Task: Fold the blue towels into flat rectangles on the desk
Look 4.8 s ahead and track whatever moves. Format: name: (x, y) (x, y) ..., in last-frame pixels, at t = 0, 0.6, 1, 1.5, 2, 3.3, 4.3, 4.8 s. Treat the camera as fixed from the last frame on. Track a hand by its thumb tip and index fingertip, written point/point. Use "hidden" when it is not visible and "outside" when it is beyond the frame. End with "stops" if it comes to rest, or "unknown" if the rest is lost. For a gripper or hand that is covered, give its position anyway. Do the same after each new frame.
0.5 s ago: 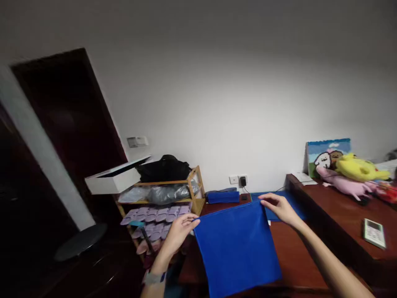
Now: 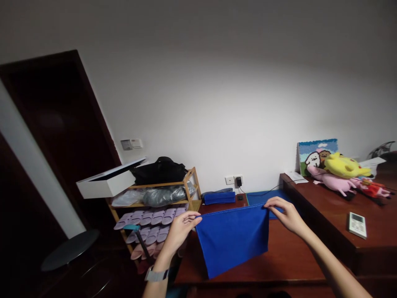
blue towel: (235, 238) (238, 248) (240, 241) (249, 237) (232, 243) (230, 248) (232, 251) (233, 253)
left hand: (202, 217)/(200, 215) (203, 217)/(203, 215) (204, 222)/(204, 222) (212, 224)/(210, 224) (201, 260)/(203, 261) (229, 264)/(230, 248) (249, 228)/(249, 221) (219, 229)/(218, 222)
right hand: (269, 205)/(265, 208) (274, 211)/(267, 214) (280, 215)/(274, 216) (253, 192)/(248, 191) (237, 237)/(233, 235) (254, 260)/(254, 248) (250, 229)/(250, 221) (249, 228)/(251, 221)

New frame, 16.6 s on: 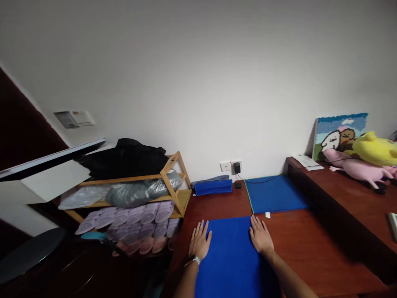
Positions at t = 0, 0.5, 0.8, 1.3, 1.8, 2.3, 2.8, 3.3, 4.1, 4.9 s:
left hand: (209, 232)/(206, 222) (208, 231)/(205, 220) (208, 231)/(205, 220) (251, 232)/(249, 220) (213, 235)/(209, 224) (205, 232)/(202, 222) (248, 229)/(245, 219) (205, 239)/(199, 228) (219, 235)/(216, 222) (202, 251)/(196, 237)
right hand: (250, 228)/(249, 218) (250, 227)/(249, 215) (249, 227)/(249, 216) (250, 229)/(249, 218) (248, 228)/(249, 217) (245, 225)/(246, 214) (246, 227)/(246, 216) (246, 226)/(247, 215) (246, 237)/(248, 225) (247, 238)/(249, 226)

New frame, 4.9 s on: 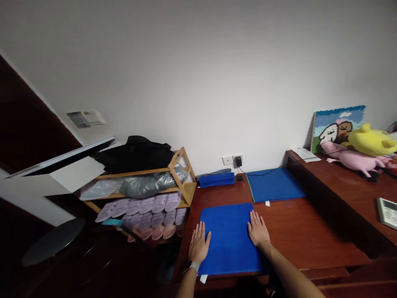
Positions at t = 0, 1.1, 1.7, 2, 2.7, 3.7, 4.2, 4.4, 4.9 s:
blue towel: (230, 237) (225, 227) (227, 235) stops
left hand: (209, 233)/(204, 222) (244, 226)/(243, 215) (208, 239)/(203, 226) (220, 239)/(217, 225) (208, 256)/(202, 241) (252, 257)/(251, 238) (206, 253)/(202, 239) (206, 254)/(203, 239) (208, 251)/(206, 235)
right hand: (249, 222)/(251, 212) (250, 228)/(250, 217) (252, 237)/(253, 224) (256, 249)/(255, 234) (254, 251)/(253, 236) (252, 251)/(251, 237) (253, 250)/(252, 236) (252, 247)/(251, 234) (252, 234)/(250, 222)

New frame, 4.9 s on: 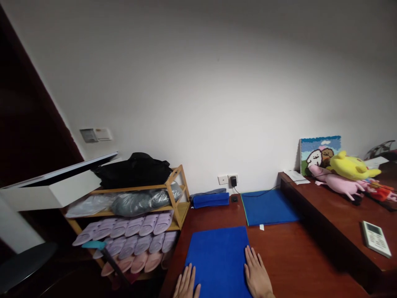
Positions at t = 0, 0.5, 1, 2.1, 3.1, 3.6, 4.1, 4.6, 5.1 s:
blue towel: (218, 265) (221, 267) (220, 264) (220, 261) (220, 261) (217, 256) (220, 257) (219, 256) (215, 250)
left hand: (198, 283)/(197, 263) (241, 263)/(239, 246) (199, 263)/(194, 250) (223, 248)/(220, 236) (199, 251)/(196, 239) (242, 238)/(241, 227) (203, 239)/(199, 230) (203, 239)/(199, 230) (241, 237)/(240, 228)
right hand: (246, 263)/(245, 248) (247, 264)/(245, 251) (246, 260)/(246, 247) (243, 248)/(244, 236) (241, 237)/(242, 227) stops

